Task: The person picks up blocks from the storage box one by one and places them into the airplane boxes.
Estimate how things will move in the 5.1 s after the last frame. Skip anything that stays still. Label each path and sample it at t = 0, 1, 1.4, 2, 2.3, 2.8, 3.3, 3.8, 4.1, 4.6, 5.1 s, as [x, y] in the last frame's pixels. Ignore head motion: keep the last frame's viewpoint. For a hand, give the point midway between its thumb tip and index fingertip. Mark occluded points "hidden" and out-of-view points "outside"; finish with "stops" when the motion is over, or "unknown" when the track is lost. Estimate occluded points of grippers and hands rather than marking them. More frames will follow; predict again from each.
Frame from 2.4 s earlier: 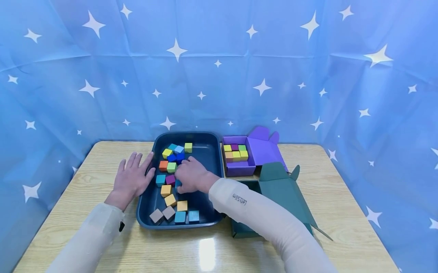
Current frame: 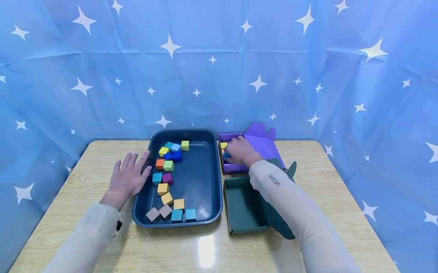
purple block: [168, 178] [168, 178] [168, 178] [168, 178] [168, 178] [166, 178] [169, 174] [188, 157] [207, 148] [231, 142] [234, 154]
right hand: [232, 159] [228, 153] [215, 149] [175, 174] [172, 177] [171, 181] [175, 176] [193, 159] [211, 148] [236, 144] [240, 155]

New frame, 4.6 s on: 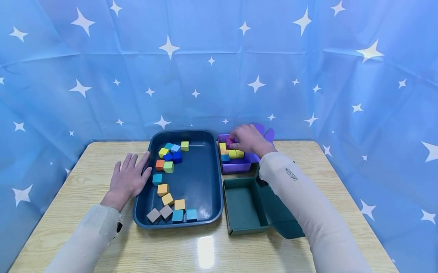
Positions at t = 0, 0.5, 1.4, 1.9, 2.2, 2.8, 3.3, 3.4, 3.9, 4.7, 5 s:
purple block: [230, 143] [233, 154] [232, 157] stops
light green block: [168, 167] [168, 167] [168, 167] [168, 167] [168, 167] [168, 167] [168, 167] [168, 167] [166, 166] [171, 161] [186, 154]
right hand: [234, 144] [239, 155] [239, 158] [236, 154] [227, 149] [185, 157] [175, 165] [175, 166] [172, 165] [178, 161] [191, 154]

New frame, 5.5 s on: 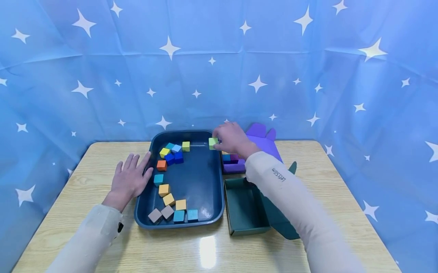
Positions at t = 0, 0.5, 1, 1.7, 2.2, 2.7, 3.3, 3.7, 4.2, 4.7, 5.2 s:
light green block: [213, 143] [238, 143] [242, 153] [241, 156] stops
light orange block: [181, 205] [181, 205] [181, 205] [181, 205] [181, 205] [181, 205] [181, 205] [181, 205] [181, 204] [180, 201] [184, 193]
right hand: [219, 143] [243, 144] [247, 153] [248, 156] [248, 157] [240, 151] [195, 181] [184, 202] [186, 205] [185, 203] [188, 195]

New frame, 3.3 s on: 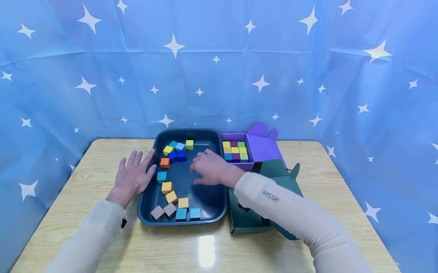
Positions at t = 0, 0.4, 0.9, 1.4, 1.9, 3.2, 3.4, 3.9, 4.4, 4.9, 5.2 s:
light orange block: [183, 202] [183, 202] [183, 202] [182, 199] [186, 192] [233, 153] [232, 155] [229, 158] stops
right hand: [198, 179] [186, 200] [188, 204] [187, 201] [191, 193] [239, 154] [238, 157] [237, 161] [238, 159] [236, 160] [230, 152]

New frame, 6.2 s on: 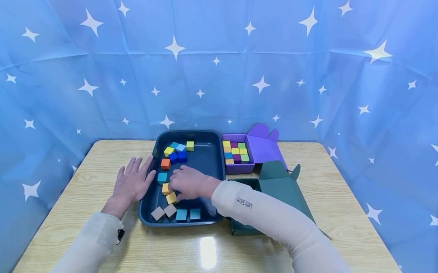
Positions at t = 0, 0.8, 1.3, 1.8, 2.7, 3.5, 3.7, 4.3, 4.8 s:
light orange block: [172, 198] [171, 198] [172, 195] [182, 180] [237, 155] [237, 160] stops
right hand: [178, 198] [175, 202] [175, 199] [186, 180] [243, 155] [244, 159] [244, 160] [243, 161] [226, 152]

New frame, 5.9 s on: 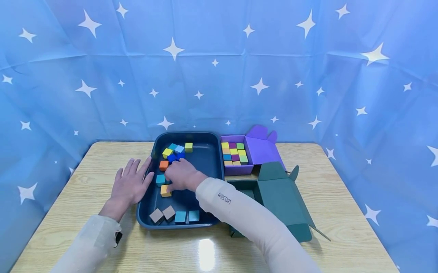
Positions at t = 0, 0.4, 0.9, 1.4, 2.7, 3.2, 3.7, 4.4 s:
light orange block: [165, 191] [165, 191] [171, 187] [193, 168] [243, 158] [244, 160] stops
right hand: [174, 190] [171, 194] [177, 189] [199, 169] [253, 161] stops

